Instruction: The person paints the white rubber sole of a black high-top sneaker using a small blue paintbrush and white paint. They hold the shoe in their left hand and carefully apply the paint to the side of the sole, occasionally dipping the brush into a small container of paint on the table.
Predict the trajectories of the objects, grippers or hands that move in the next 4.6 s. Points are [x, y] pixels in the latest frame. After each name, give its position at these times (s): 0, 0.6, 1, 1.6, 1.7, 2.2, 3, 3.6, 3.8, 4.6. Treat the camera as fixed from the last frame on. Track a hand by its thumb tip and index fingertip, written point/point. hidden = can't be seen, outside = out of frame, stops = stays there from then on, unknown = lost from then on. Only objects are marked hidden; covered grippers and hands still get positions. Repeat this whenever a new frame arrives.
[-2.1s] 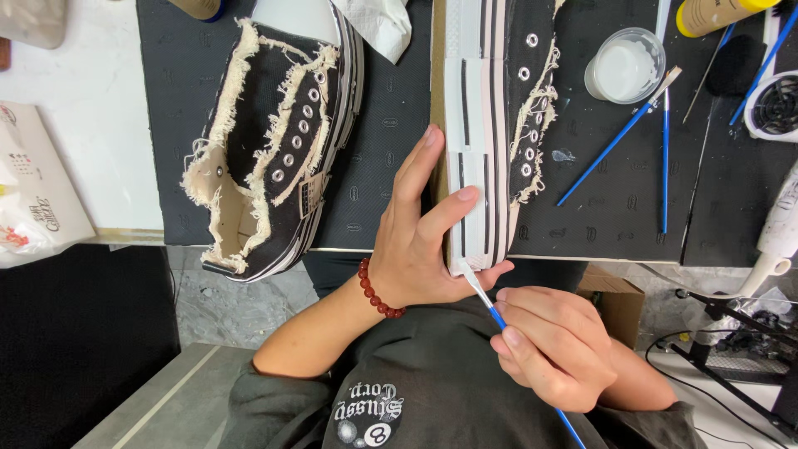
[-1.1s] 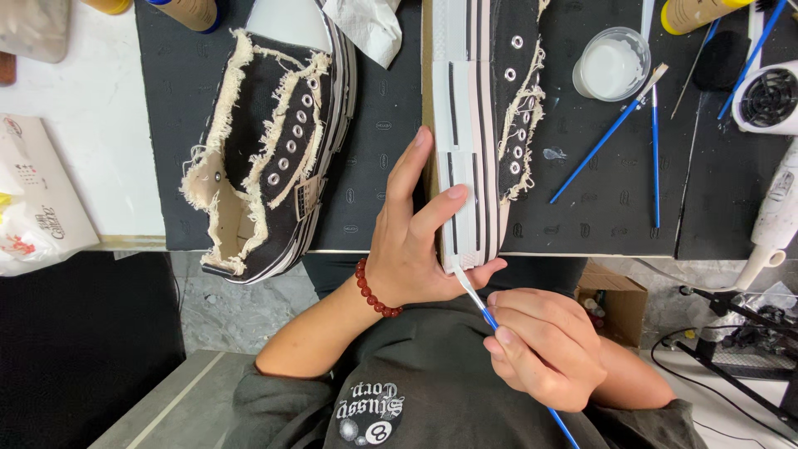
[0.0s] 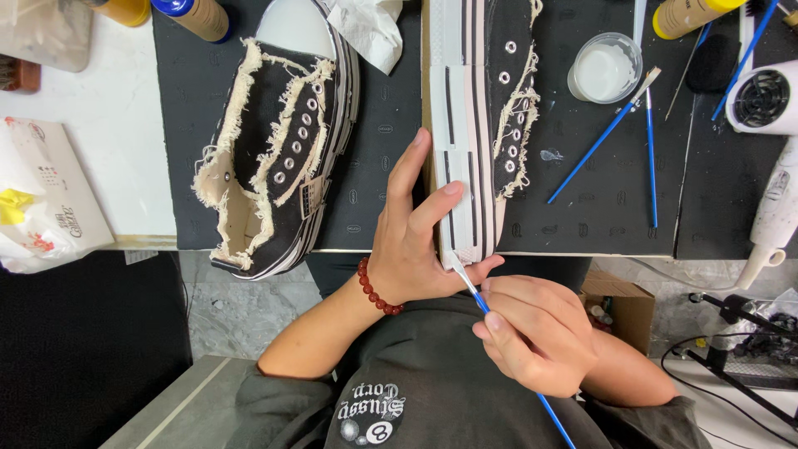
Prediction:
black frayed sneaker with striped white sole: [475, 121] [520, 174] [545, 191] [650, 229] [691, 265] outside [457, 303] [373, 263] [356, 223] [383, 207]
blue paintbrush with flat white tip: [511, 349] [662, 383] [594, 361] [766, 440] outside outside [578, 128] outside outside outside
left hand: [498, 259]/[455, 186] [454, 320]/[500, 246] [518, 231]/[616, 243] [615, 300]/[726, 317] [685, 371]/outside unknown
right hand: [474, 311]/[488, 311] [653, 374]/[644, 334] [491, 361]/[595, 345] [590, 381]/outside [669, 422]/outside outside [503, 157]/[554, 60] outside outside outside/[548, 8]

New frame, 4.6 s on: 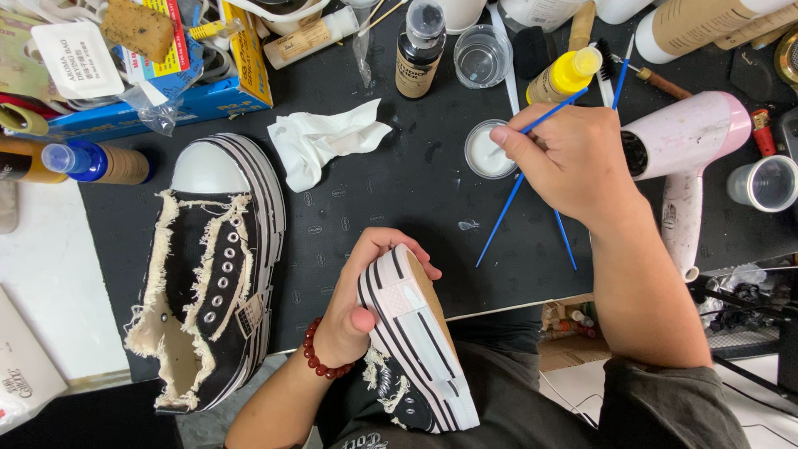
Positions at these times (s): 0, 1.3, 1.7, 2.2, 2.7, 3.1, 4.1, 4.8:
black frayed sneaker with striped white sole: [418, 345] [396, 334] [398, 322] [400, 327] [403, 326] [408, 322] [414, 318] [416, 313]
blue paintbrush with flat white tip: [539, 121] [506, 193] [484, 213] [482, 232] [485, 251] [488, 250] [488, 243] [493, 254]
left hand: [357, 324]/[412, 249] [374, 320]/[404, 247] [376, 318]/[407, 254] [382, 325]/[409, 260] [387, 326]/[412, 263] [394, 325]/[417, 262] [400, 321]/[422, 258] [401, 316]/[423, 256]
right hand: [502, 130]/[513, 133] [482, 203]/[476, 228] [466, 224]/[462, 245] [460, 242]/[453, 255] [466, 250]/[463, 263] [470, 251]/[468, 261] [466, 251]/[465, 262] [473, 252]/[478, 262]

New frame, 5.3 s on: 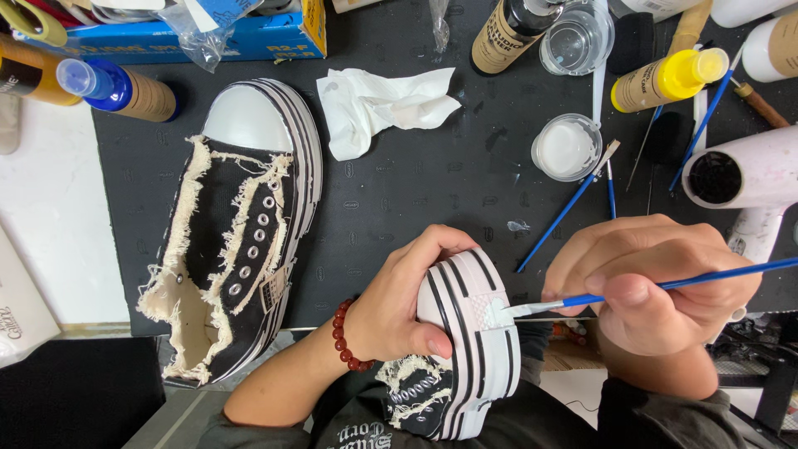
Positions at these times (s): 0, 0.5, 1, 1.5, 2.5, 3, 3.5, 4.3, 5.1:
black frayed sneaker with striped white sole: [458, 347] [460, 345] [467, 349] [479, 354] [494, 358] [497, 359] [504, 365] [511, 368] [515, 375]
blue paintbrush with flat white tip: [651, 288] [650, 297] [664, 297] [683, 287] [719, 273] [729, 265] [746, 275] [749, 266] [757, 270]
left hand: [442, 358]/[472, 253] [447, 358]/[475, 250] [453, 363]/[479, 252] [469, 366]/[490, 258] [480, 368]/[499, 258] [488, 372]/[501, 258] [492, 379]/[507, 262] [502, 378]/[513, 263] [509, 377]/[518, 265]
right hand: [626, 269]/[607, 279] [609, 282]/[597, 292] [644, 283]/[621, 291] [652, 280]/[626, 295] [692, 269]/[657, 286] [691, 272]/[658, 284] [714, 277]/[670, 291] [714, 262]/[661, 280] [738, 264]/[678, 281]

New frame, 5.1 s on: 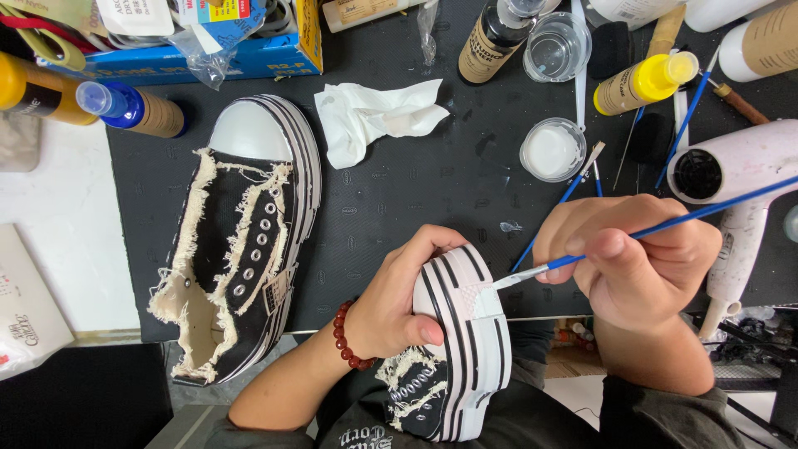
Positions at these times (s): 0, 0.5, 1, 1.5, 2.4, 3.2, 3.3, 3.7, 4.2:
black frayed sneaker with striped white sole: [450, 344] [451, 339] [456, 337] [457, 337] [458, 334] [470, 353] [472, 361] [481, 430] outside
blue paintbrush with flat white tip: [638, 234] [640, 245] [657, 240] [673, 248] [709, 316] [769, 336] [793, 356] outside outside
left hand: [430, 339]/[464, 250] [434, 338]/[465, 245] [437, 335]/[467, 242] [438, 335]/[470, 239] [438, 328]/[475, 231] [457, 342]/[487, 232] [458, 347]/[485, 234] [470, 431]/[500, 266] outside/[507, 318]
right hand: [618, 229]/[582, 250] [613, 241]/[602, 252] [634, 231]/[620, 237] [627, 233]/[609, 246] [630, 297]/[638, 270] [644, 306]/[649, 278] [679, 331]/[666, 295] outside/[718, 324] [794, 288]/[719, 302]

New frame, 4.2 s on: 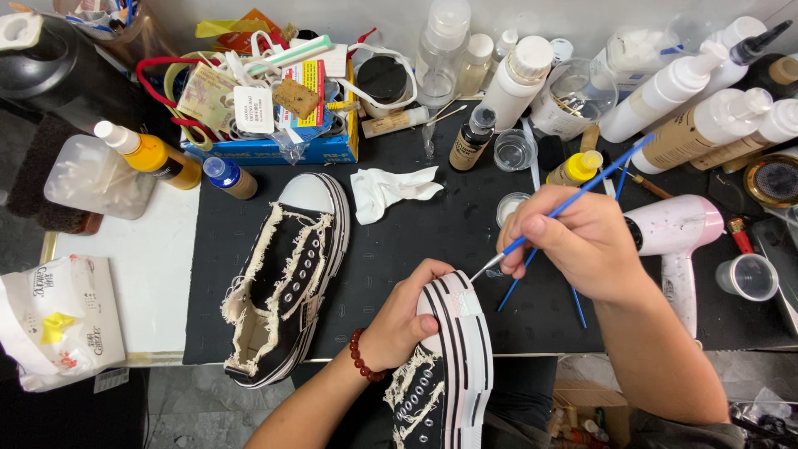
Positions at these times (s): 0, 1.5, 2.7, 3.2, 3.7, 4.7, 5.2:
black frayed sneaker with striped white sole: [443, 368] [435, 351] [439, 334] [442, 337] [444, 341] stops
blue paintbrush with flat white tip: [561, 208] [525, 245] [525, 310] [518, 313] [534, 329] [531, 229] [522, 216]
right hand: [537, 220]/[524, 235] [491, 262]/[485, 270] [509, 331]/[510, 300] [490, 339]/[496, 305] [524, 343]/[523, 315] [493, 261]/[496, 279] [497, 238]/[497, 261]

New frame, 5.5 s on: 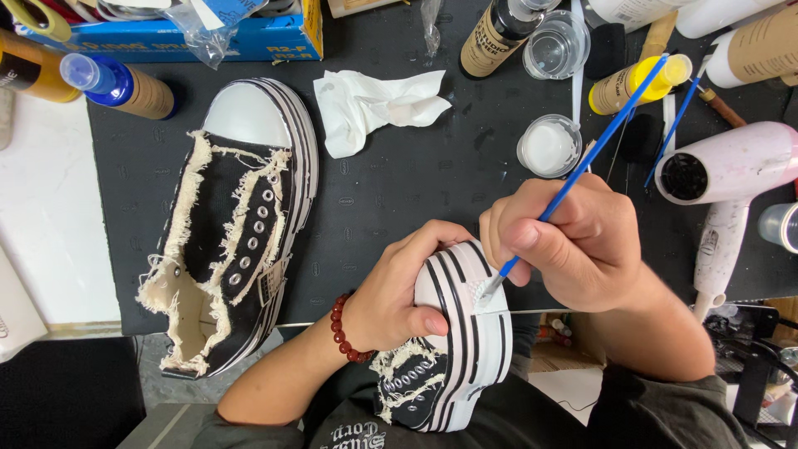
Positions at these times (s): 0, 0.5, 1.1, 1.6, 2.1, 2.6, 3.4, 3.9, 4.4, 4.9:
black frayed sneaker with striped white sole: [449, 339] [452, 337] [453, 341] [454, 346] [453, 352] [455, 357] [463, 392] [473, 411] [468, 400] [460, 381]
blue paintbrush with flat white tip: [570, 185] [595, 181] [615, 187] [608, 192] [642, 185] [677, 203] [738, 281] [781, 319] [717, 270] [715, 330]
left hand: [438, 331]/[468, 243] [443, 331]/[471, 241] [441, 331]/[472, 241] [447, 335]/[472, 245] [447, 337]/[472, 246] [445, 341]/[474, 248] [451, 381]/[482, 267] [464, 391]/[489, 269] [461, 382]/[480, 267] [444, 374]/[476, 262]
right hand: [524, 226]/[517, 251] [542, 221]/[528, 248] [558, 223]/[537, 247] [561, 221]/[541, 239] [588, 200]/[565, 233] [604, 214]/[577, 236] [722, 291]/[656, 267] [753, 329]/[688, 299] [702, 270]/[642, 271] [667, 335]/[616, 311]

